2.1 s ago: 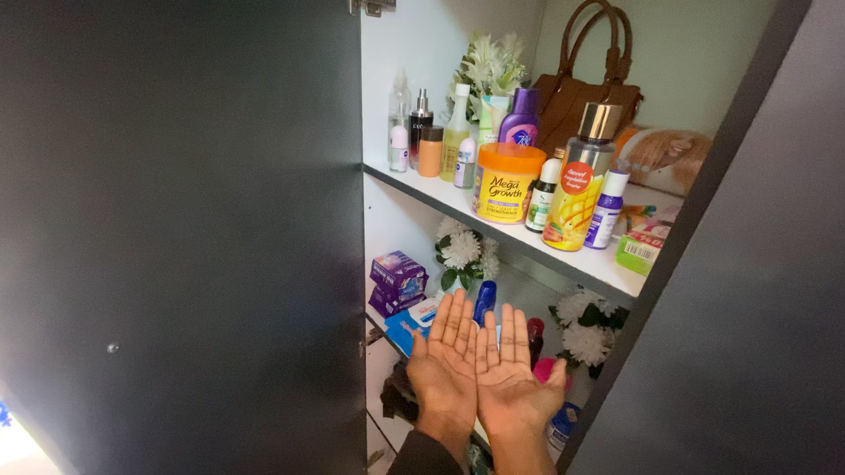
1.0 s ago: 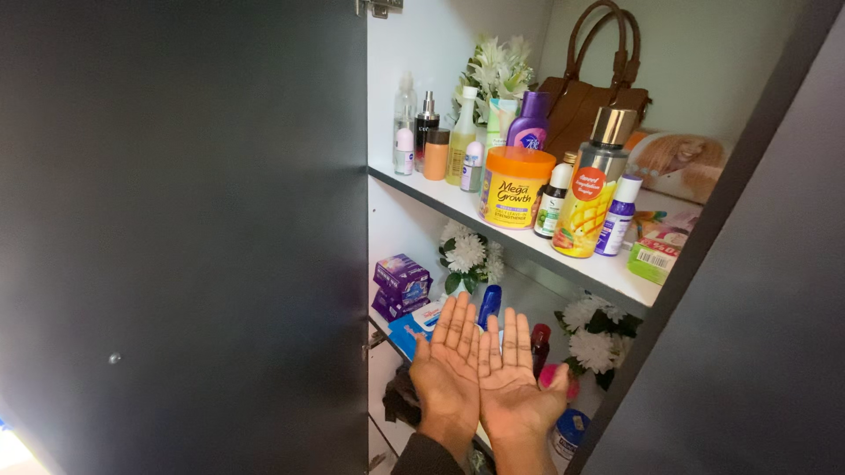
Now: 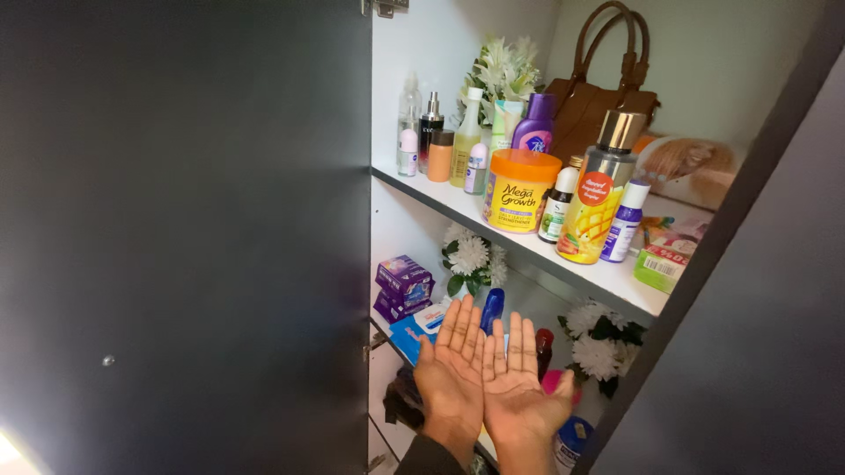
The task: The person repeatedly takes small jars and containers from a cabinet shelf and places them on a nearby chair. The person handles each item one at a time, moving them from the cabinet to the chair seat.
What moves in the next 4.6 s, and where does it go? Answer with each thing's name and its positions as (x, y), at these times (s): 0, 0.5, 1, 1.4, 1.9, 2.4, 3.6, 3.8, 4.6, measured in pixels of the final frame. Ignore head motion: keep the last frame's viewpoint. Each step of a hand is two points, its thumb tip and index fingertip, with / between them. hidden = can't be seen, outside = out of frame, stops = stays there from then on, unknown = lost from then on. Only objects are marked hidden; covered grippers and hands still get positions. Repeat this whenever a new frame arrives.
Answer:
left hand: (418, 336)/(459, 300) (412, 336)/(454, 302) (410, 341)/(456, 307) (411, 346)/(456, 310) (433, 352)/(469, 320) (454, 338)/(482, 320) (467, 331)/(483, 333) (491, 324)/(502, 327) (518, 273)/(515, 278)
right hand: (575, 369)/(524, 319) (578, 370)/(527, 320) (578, 366)/(526, 319) (576, 364)/(521, 318) (585, 373)/(530, 330) (575, 365)/(533, 329) (502, 334)/(488, 325) (491, 326)/(490, 328) (492, 334)/(484, 349)

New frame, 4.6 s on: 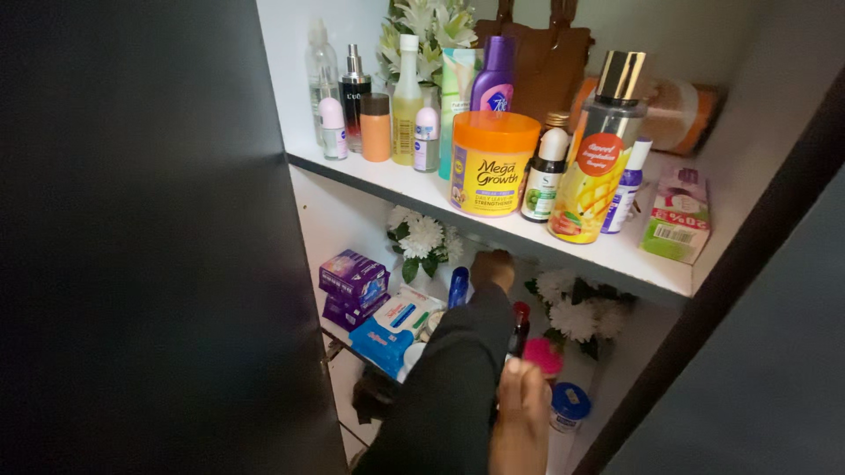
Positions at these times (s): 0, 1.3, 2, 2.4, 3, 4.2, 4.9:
small white jar with dark printed lid: hidden hidden (536, 434) (536, 434) hidden outside outside
left hand: (502, 257)/(499, 263) (481, 264)/(482, 258) (466, 270)/(461, 273) (514, 376)/(512, 377) (510, 435)/(514, 422) outside/(601, 466) outside
right hand: (521, 364)/(509, 379) (515, 371)/(506, 379) (437, 404)/(409, 423) (529, 366)/(532, 367) (517, 431)/(540, 416) outside/(617, 468) outside

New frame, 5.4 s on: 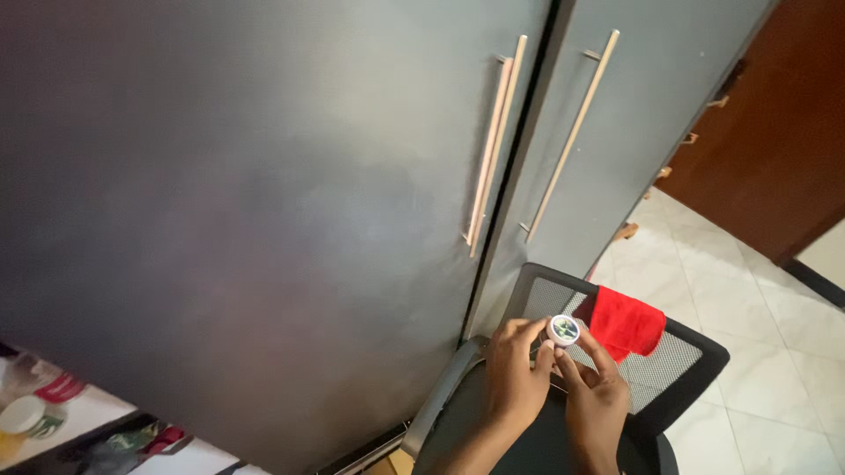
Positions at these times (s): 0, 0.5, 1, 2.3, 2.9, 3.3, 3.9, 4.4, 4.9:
small white jar with dark printed lid: (562, 331) (583, 343) (577, 356) (528, 393) (525, 380) (523, 375) hidden hidden hidden
left hand: (551, 344)/(546, 320) (565, 357)/(569, 329) (560, 365)/(568, 348) (517, 405)/(520, 385) (513, 394)/(512, 380) (511, 392)/(509, 374) (527, 354)/(529, 343) (498, 322)/(504, 307) (407, 309)/(422, 285)
right hand: (560, 353)/(573, 329) (581, 367)/(595, 348) (573, 380)/(591, 366) (526, 404)/(517, 398) (515, 395)/(534, 384) (512, 397)/(528, 385) (548, 366)/(564, 358) (545, 355)/(544, 333) (478, 326)/(467, 298)

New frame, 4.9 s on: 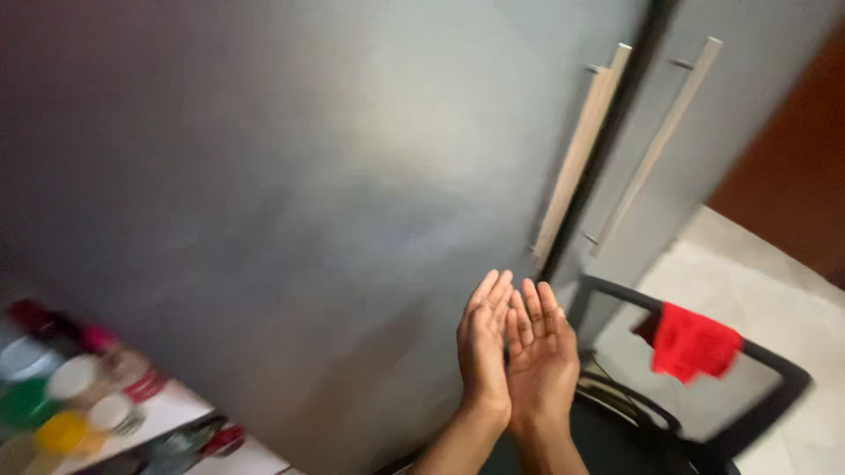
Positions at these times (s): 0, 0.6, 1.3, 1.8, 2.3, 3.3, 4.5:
left hand: (485, 296)/(495, 273) (225, 422)/(235, 375) outside/(58, 467) (26, 468)/(53, 449) (83, 441)/(93, 436) (60, 438)/(55, 435) outside
right hand: (561, 315)/(541, 288) (320, 370)/(288, 354) (101, 460)/(82, 462) (87, 436)/(101, 426) (107, 445)/(125, 417) (75, 447)/(90, 416) outside/(37, 435)

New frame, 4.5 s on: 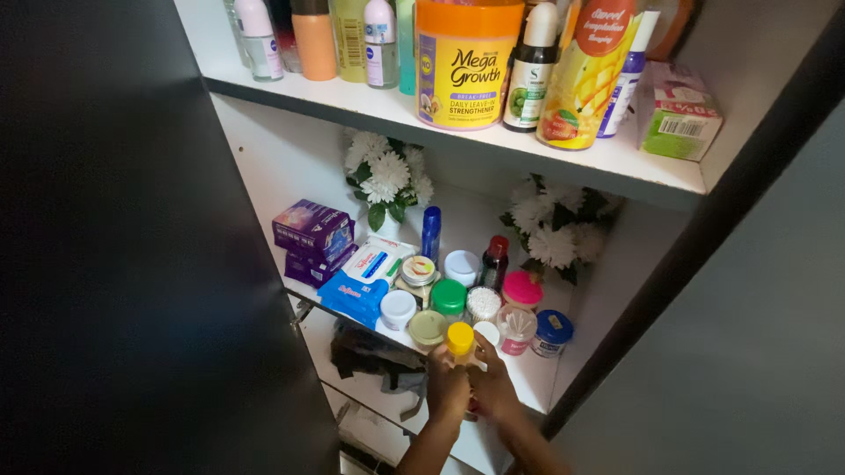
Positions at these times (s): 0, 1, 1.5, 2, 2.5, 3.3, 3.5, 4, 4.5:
small yellow jar: (459, 342) (491, 364) (593, 413) outside outside outside outside outside outside
left hand: (460, 365)/(446, 345) (494, 355)/(484, 356) (605, 403)/(610, 403) outside outside outside outside outside outside
right hand: (470, 367)/(478, 336) (504, 392)/(506, 365) (632, 443)/(620, 428) outside outside outside outside outside outside

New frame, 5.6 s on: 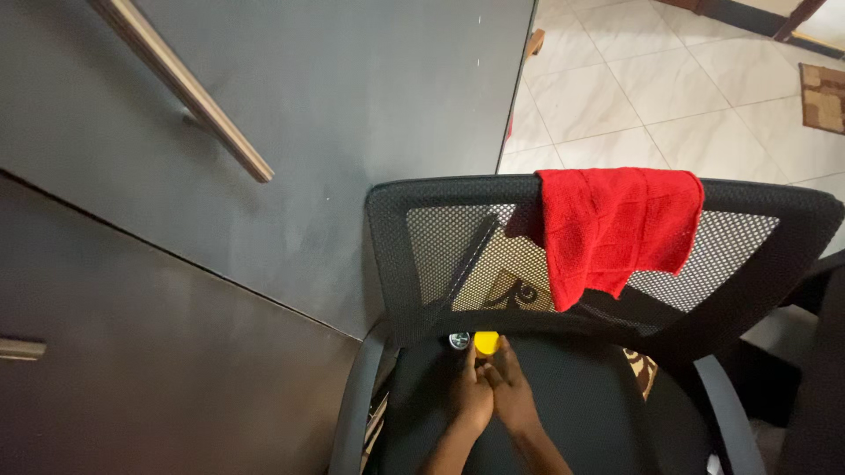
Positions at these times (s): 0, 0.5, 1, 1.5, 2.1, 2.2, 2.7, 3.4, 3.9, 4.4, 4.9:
left hand: (482, 370)/(472, 344) (478, 362)/(476, 343) (417, 428)/(437, 389) outside/(276, 459) outside outside outside unknown
right hand: (489, 366)/(503, 340) (495, 361)/(508, 338) (526, 447)/(496, 398) outside/(369, 466) outside outside outside unknown

